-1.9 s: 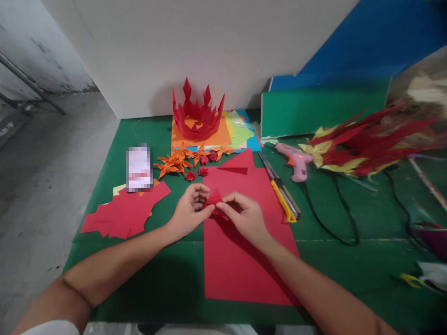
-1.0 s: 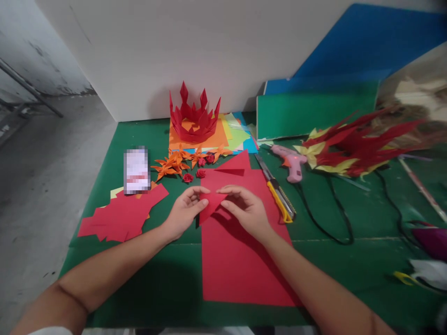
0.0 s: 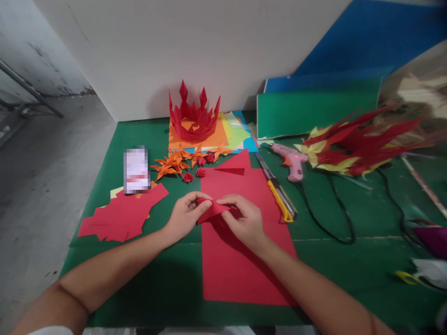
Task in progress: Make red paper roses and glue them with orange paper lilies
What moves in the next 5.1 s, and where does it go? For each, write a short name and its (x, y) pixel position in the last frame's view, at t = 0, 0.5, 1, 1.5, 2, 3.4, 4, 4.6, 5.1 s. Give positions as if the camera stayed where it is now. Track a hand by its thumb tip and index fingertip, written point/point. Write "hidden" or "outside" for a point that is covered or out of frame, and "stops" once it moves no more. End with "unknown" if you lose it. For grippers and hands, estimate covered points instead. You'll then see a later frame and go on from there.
small folded red paper: (213, 210) (211, 214) (211, 211) (212, 207) (210, 207) (211, 211) (210, 210) (209, 207) (205, 202)
left hand: (214, 201)/(210, 201) (215, 201)/(209, 201) (213, 202)/(214, 199) (216, 206)/(213, 199) (213, 209)/(214, 199) (212, 200)/(206, 199) (212, 203)/(214, 202) stops
right hand: (224, 206)/(218, 204) (218, 210)/(214, 209) (223, 203)/(221, 204) (219, 205)/(216, 206) (216, 206)/(214, 209) (220, 205)/(217, 207) (218, 207)/(214, 207) (218, 208)/(210, 205) (216, 208)/(205, 201)

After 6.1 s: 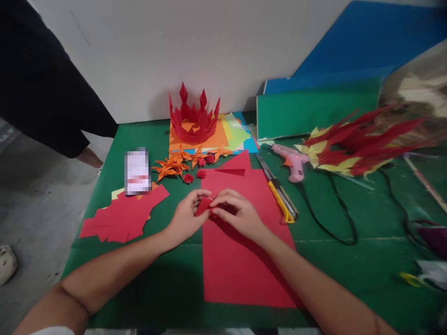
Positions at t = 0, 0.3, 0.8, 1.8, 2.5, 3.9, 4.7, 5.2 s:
small folded red paper: (207, 206) (209, 207) (211, 211) (213, 213) (212, 208) stops
left hand: (212, 210)/(211, 196) (211, 207)/(209, 195) (213, 208)/(213, 204) (214, 210)/(214, 206) (213, 209)/(215, 202) (215, 209)/(214, 200) (214, 210)/(216, 199) (216, 208)/(209, 203)
right hand: (214, 207)/(211, 206) (215, 206)/(217, 212) (214, 211)/(216, 212) (217, 207)/(217, 212) (216, 204)/(218, 205) (217, 201)/(219, 200) (215, 202)/(218, 198) (216, 205)/(223, 199)

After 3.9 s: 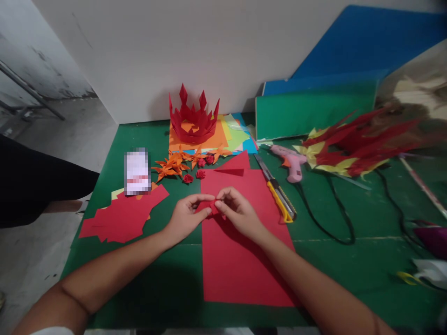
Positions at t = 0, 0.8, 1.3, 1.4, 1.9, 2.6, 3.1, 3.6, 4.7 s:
left hand: (214, 209)/(213, 200) (214, 210)/(215, 199) (216, 208)/(209, 203) (216, 209)/(206, 201) (216, 210)/(203, 198) (216, 207)/(205, 197) (209, 200)/(201, 202) (203, 194)/(203, 189) (207, 200)/(207, 188)
right hand: (216, 201)/(218, 200) (215, 202)/(218, 198) (215, 205)/(223, 199) (215, 205)/(223, 199) (216, 207)/(220, 214) (215, 205)/(219, 208) (218, 204)/(217, 208) (205, 222)/(215, 208) (213, 210)/(213, 210)

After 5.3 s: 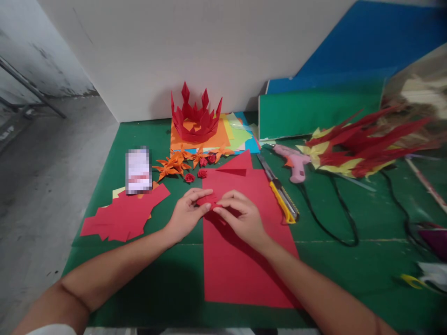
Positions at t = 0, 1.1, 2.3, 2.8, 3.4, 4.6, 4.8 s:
right hand: (216, 205)/(215, 209) (215, 206)/(213, 207) (214, 205)/(215, 209) (214, 205)/(222, 207) (212, 208)/(223, 201) stops

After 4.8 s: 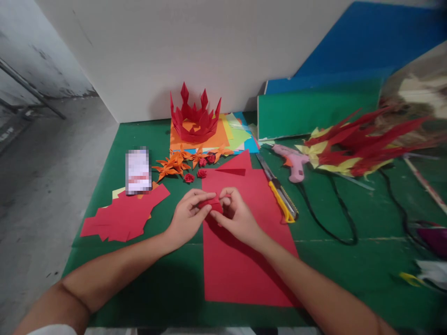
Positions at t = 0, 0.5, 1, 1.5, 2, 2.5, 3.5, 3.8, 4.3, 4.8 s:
left hand: (211, 204)/(216, 196) (208, 202)/(214, 195) (212, 200)/(210, 191) (212, 203)/(212, 196) (213, 203)/(210, 195) (209, 202)/(212, 195) (212, 204)/(215, 204) (212, 204)/(212, 202) (215, 203)/(202, 196) (212, 199)/(199, 194)
right hand: (211, 209)/(220, 200) (216, 205)/(221, 199) stops

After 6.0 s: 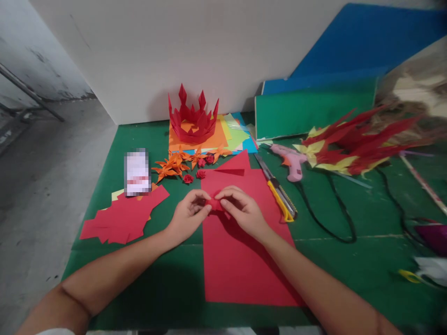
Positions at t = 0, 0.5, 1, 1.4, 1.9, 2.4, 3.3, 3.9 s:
left hand: (213, 206)/(208, 199) (214, 209)/(213, 200) (214, 209)/(212, 204) (212, 205)/(208, 204) (214, 209)/(212, 195) (215, 208)/(217, 201) (216, 206)/(214, 207) (218, 211)/(216, 199)
right hand: (222, 198)/(217, 199) (221, 199)/(217, 199) (221, 200)/(217, 200) (219, 203)/(215, 201) (218, 202)/(218, 205) (218, 202)/(220, 206) (217, 205)/(225, 200) (217, 207)/(224, 199)

